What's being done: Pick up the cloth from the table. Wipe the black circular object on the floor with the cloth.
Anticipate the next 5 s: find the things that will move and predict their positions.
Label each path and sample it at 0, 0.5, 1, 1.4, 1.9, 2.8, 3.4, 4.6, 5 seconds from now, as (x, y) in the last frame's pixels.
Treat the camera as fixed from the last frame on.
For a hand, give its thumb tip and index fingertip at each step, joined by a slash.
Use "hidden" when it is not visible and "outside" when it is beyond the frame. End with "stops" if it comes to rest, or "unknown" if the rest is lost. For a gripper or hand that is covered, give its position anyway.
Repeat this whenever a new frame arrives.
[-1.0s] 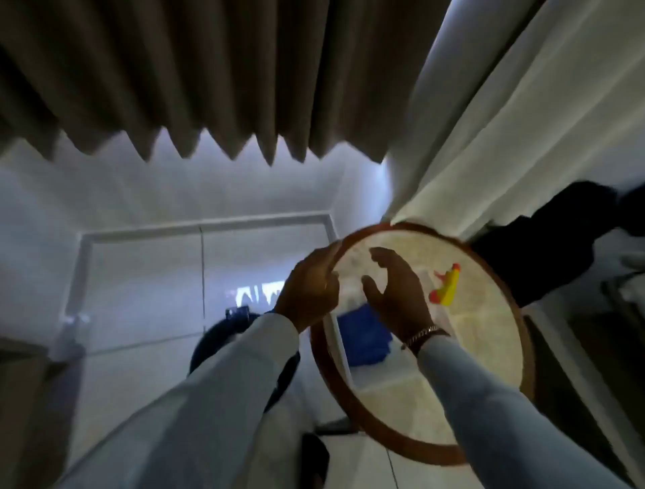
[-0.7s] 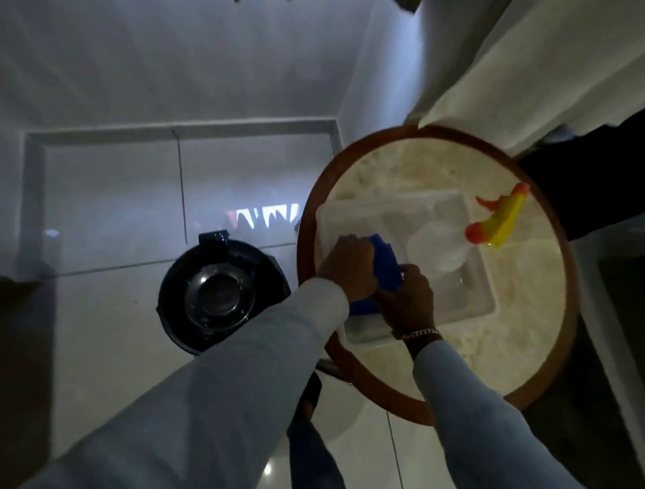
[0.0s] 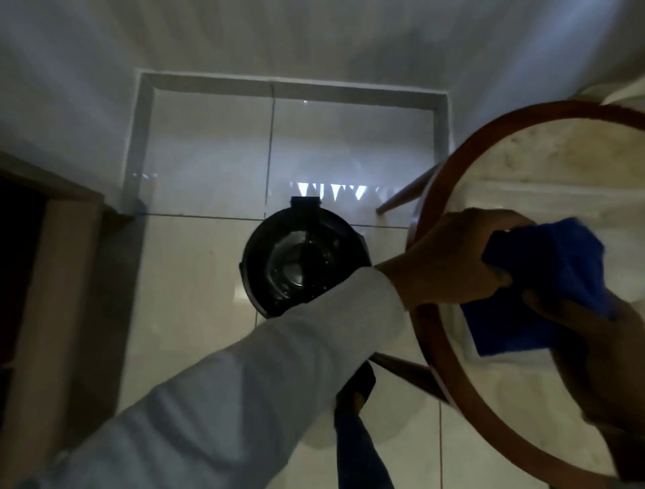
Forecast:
blue cloth: (539, 282) (328, 226) (299, 244) (325, 268) (316, 243) (317, 276) (292, 272) (312, 306) (286, 298)
left hand: (503, 274)/(516, 221) (279, 286)/(252, 224) (280, 296)/(276, 227) (279, 298)/(275, 227) (281, 296)/(276, 228) (280, 295)/(275, 227) (317, 298)/(312, 256) (340, 308)/(308, 294) (306, 296)/(276, 285)
right hand: (518, 301)/(521, 278) (333, 238)/(335, 227) (283, 256)/(305, 221) (305, 270)/(332, 254) (302, 242)/(320, 226) (299, 291)/(312, 263) (326, 237)/(329, 221) (329, 241)/(335, 224) (329, 242)/(335, 223)

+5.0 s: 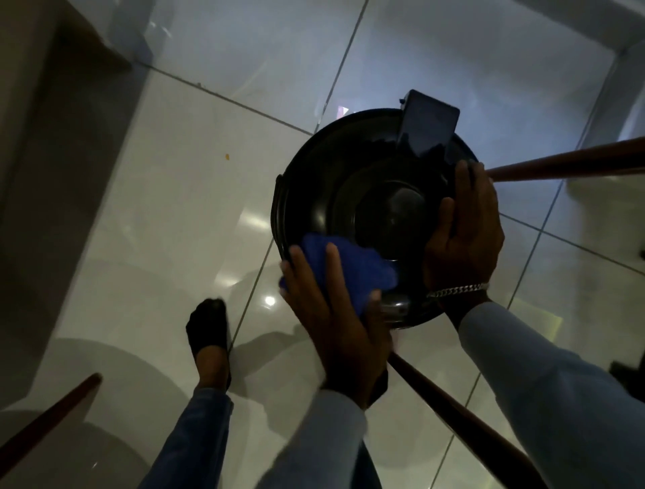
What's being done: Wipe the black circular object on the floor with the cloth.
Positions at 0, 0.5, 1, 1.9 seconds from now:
blue cloth: (341, 274) (371, 227) (344, 235) (468, 348)
left hand: (379, 284)/(332, 245) (380, 242)/(388, 191) (355, 178)/(385, 131) (391, 222)/(414, 149)
right hand: (448, 201)/(470, 170) (445, 202)/(460, 169) (304, 273)/(320, 223) (445, 391)/(448, 333)

